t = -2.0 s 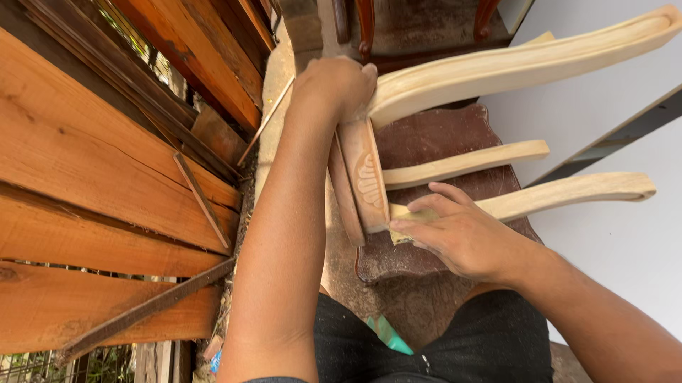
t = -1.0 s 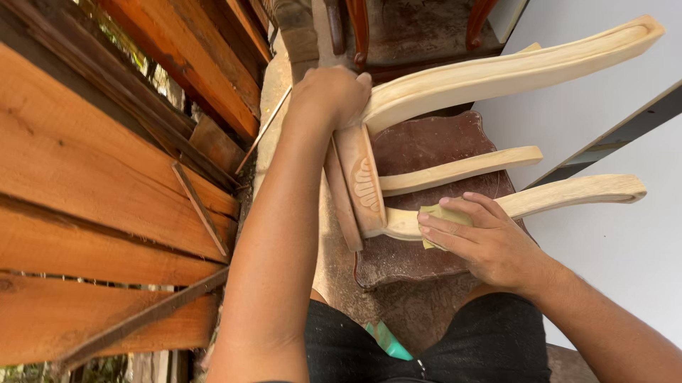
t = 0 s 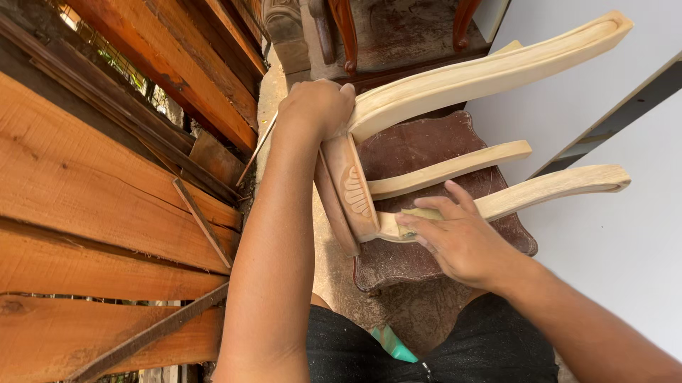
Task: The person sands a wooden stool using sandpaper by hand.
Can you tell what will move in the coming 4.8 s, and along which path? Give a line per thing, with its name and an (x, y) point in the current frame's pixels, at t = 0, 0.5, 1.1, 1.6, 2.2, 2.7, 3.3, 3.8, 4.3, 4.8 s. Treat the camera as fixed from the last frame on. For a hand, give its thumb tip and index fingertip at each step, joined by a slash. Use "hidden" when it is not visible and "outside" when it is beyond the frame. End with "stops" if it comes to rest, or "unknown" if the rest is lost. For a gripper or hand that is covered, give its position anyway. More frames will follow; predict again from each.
unfinished wooden stool: (394, 176) (390, 180) (396, 170) (394, 171) (397, 175) (395, 173) (397, 170) (398, 164) (405, 176) (407, 165)
folded sandpaper: (416, 221) (388, 222) (412, 232) (390, 227) (393, 225) (420, 234) (391, 216) (375, 203) (420, 235) (429, 200)
left hand: (342, 84)/(333, 104) (344, 86)/(338, 109) (351, 81)/(347, 91) (346, 81)/(341, 92) (350, 88)/(344, 101) (361, 62)/(344, 101) (361, 61)/(346, 98) (362, 73)/(350, 100) (395, 126)/(350, 136) (389, 115)/(346, 141)
right hand: (408, 236)/(388, 215) (412, 240)/(387, 220) (434, 241)/(415, 227) (409, 243)/(399, 227) (411, 238)/(392, 222) (443, 256)/(413, 235) (401, 236)/(373, 209) (385, 234)/(385, 213) (402, 232)/(404, 218) (415, 198)/(425, 191)

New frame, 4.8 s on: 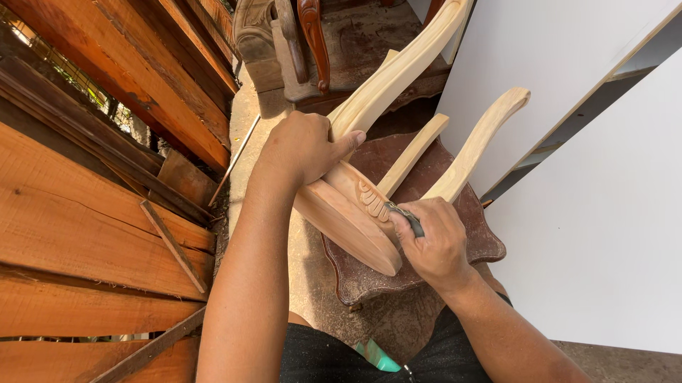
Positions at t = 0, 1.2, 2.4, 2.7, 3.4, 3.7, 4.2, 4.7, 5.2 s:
unfinished wooden stool: (384, 183) (366, 162) (361, 167) (364, 169) (372, 168) (370, 168) (374, 177) stops
folded sandpaper: (406, 218) (362, 178) (365, 168) (396, 179) (383, 184) (377, 183) (413, 211) (390, 193) (394, 191)
left hand: (365, 136)/(324, 160) (338, 103)/(328, 148) (339, 112)/(341, 149) (334, 111)/(337, 152) (359, 123)/(358, 147) (352, 124)/(353, 154) (351, 130)/(355, 169) (351, 133)/(349, 166) (357, 131)/(356, 163)
right hand: (393, 217)/(402, 210) (365, 183)/(366, 173) (354, 172)/(368, 169) (386, 184)/(392, 169) (381, 192)/(379, 185) (371, 192)/(377, 190) (396, 202)/(396, 196) (380, 195)/(382, 183) (378, 192)/(379, 183)

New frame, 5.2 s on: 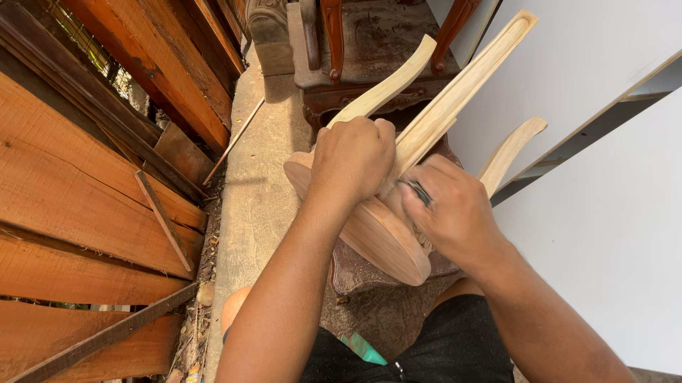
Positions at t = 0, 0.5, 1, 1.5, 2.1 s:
folded sandpaper: (418, 190) (427, 205) (403, 182) (439, 193) (406, 186)
right hand: (402, 190)/(403, 181) (404, 187)/(407, 177) (403, 192)/(408, 186) (414, 188)/(416, 175) (395, 179)/(397, 171)

